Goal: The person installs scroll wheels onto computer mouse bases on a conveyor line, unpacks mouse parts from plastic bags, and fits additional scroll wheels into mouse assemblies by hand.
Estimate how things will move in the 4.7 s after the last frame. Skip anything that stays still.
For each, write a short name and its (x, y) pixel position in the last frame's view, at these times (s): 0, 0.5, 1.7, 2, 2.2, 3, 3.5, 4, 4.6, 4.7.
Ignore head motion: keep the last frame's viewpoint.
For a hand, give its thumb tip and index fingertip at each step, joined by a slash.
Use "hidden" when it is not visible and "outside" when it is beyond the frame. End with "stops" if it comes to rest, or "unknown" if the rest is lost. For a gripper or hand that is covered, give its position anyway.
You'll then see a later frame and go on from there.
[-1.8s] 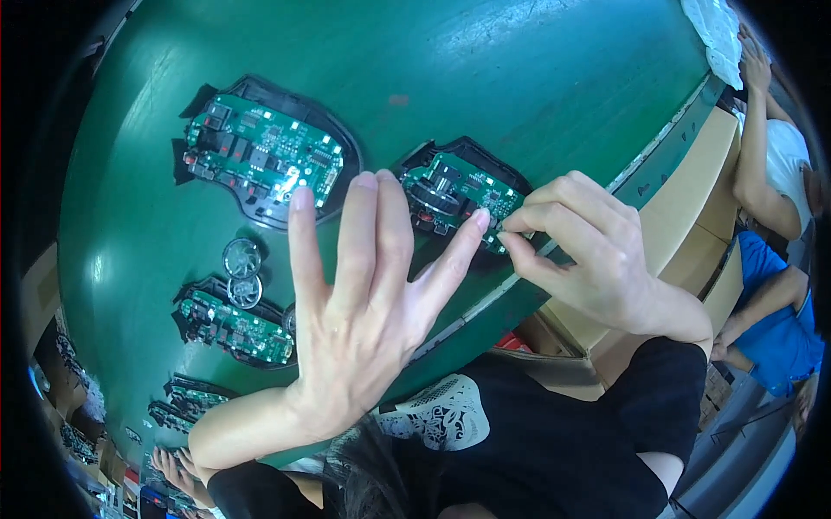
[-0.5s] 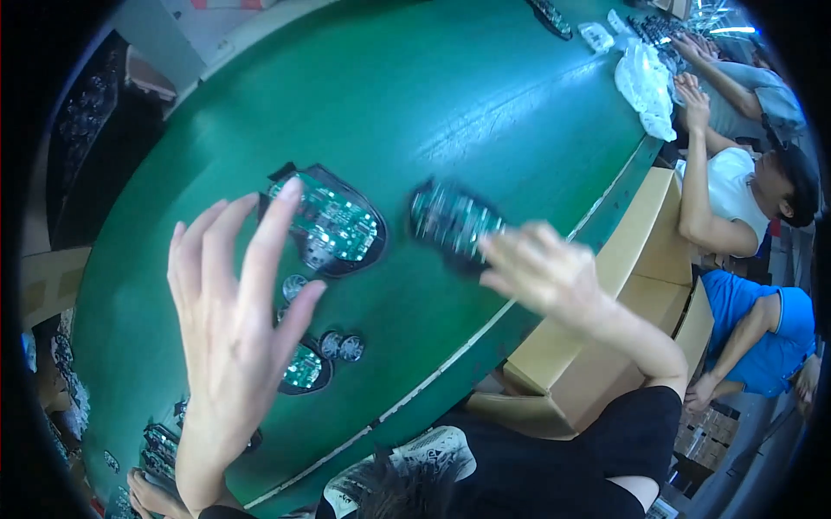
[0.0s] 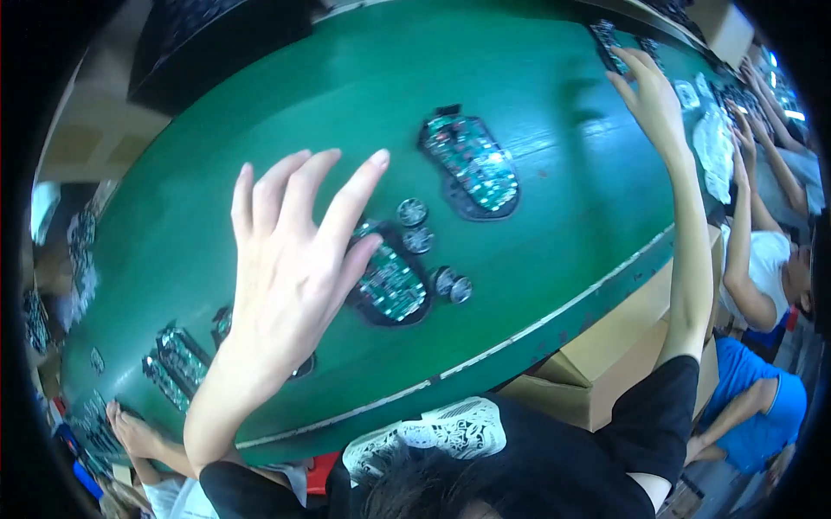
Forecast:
black mouse base with green circuit board: (608, 47) (630, 48) stops
black mouse base with green circuit board: (470, 162) (470, 162) (533, 220) (532, 220) (532, 219) (527, 232) (532, 227) (534, 223) (571, 81) (576, 51)
black and silver scroll wheel: (412, 211) hidden (528, 199) (524, 199) (516, 207) (491, 231) (499, 225) (508, 218) (559, 64) (566, 37)
left hand: (346, 244)/(373, 160) (369, 250)/(373, 197) (494, 278)/(520, 237) (489, 282)/(522, 236) (489, 283)/(524, 233) (475, 322)/(525, 248) (468, 309)/(525, 249) (465, 306)/(531, 244) (373, 297)/(426, 224) (371, 300)/(420, 226)
right hand: (603, 81)/(604, 57) (448, 207)/(424, 193) (549, 212)/(535, 181) (547, 210)/(526, 177) (554, 233)/(536, 194) (571, 263)/(575, 247) (549, 269)/(556, 255) (551, 274)/(554, 256) (566, 127)/(582, 102) (572, 87)/(586, 68)

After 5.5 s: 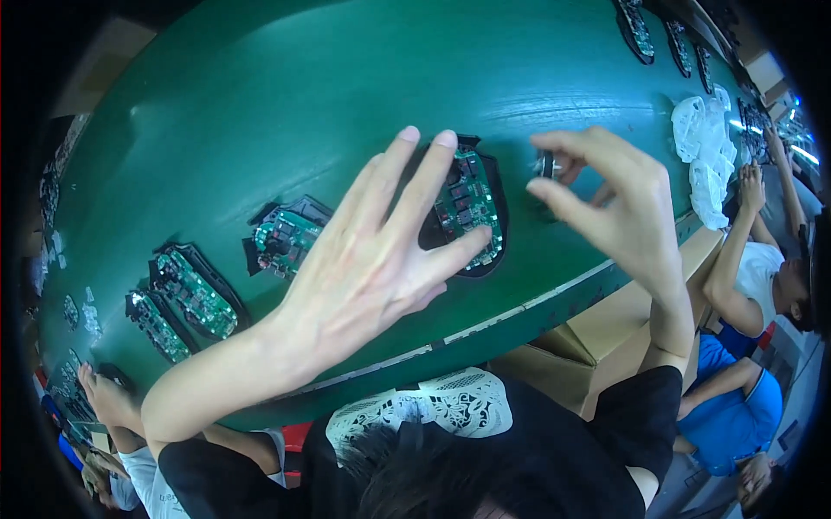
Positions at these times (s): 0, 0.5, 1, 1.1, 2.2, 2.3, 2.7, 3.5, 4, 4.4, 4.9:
black mouse base with green circuit board: (465, 208) (479, 206) (486, 203) (485, 203) (475, 207) (476, 206) (469, 210) (475, 203) (473, 212) (490, 207) (595, 16)
black and silver scroll wheel: (547, 166) (467, 167) (478, 164) (476, 166) (462, 187) (463, 186) (455, 186) (461, 183) (454, 186) (473, 178) hidden
black and silver scroll wheel: (576, 146) (576, 146) (576, 146) (576, 146) (576, 146) (576, 146) (576, 146) (576, 146) (576, 146) (576, 146) (594, 127)
left hand: (417, 280)/(481, 234) (407, 279)/(473, 208) (415, 264)/(472, 211) (415, 261)/(474, 209) (409, 260)/(481, 217) (408, 259)/(481, 217) (398, 260)/(477, 219) (403, 258)/(481, 217) (396, 260)/(476, 223) (418, 228)/(484, 207) outside
right hand: (532, 195)/(531, 151) (481, 191)/(472, 141) (497, 191)/(472, 138) (511, 199)/(487, 146) (503, 249)/(516, 237) (502, 248)/(514, 236) (521, 257)/(517, 232) (503, 251)/(512, 236) (529, 261)/(527, 230) (573, 227)/(560, 197) (612, 135)/(613, 101)

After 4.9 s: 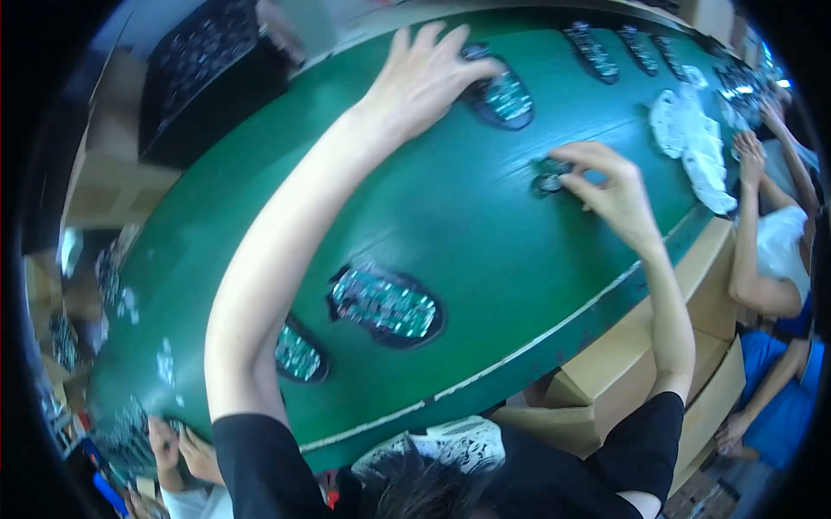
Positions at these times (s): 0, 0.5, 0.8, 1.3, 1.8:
black mouse base with green circuit board: (497, 91) (492, 119) stops
black mouse base with green circuit board: (386, 305) (410, 282) (465, 262) (483, 270) (488, 266)
black and silver scroll wheel: (551, 180) (434, 270) (456, 258) (467, 242) hidden
left hand: (455, 77)/(493, 67) (402, 366)/(412, 302) (425, 310)/(448, 278) (441, 320)/(471, 274) (438, 320)/(471, 279)
right hand: (568, 181)/(557, 150) (439, 298)/(422, 253) (465, 271)/(436, 244) (489, 249)/(439, 219) (496, 244)/(458, 217)

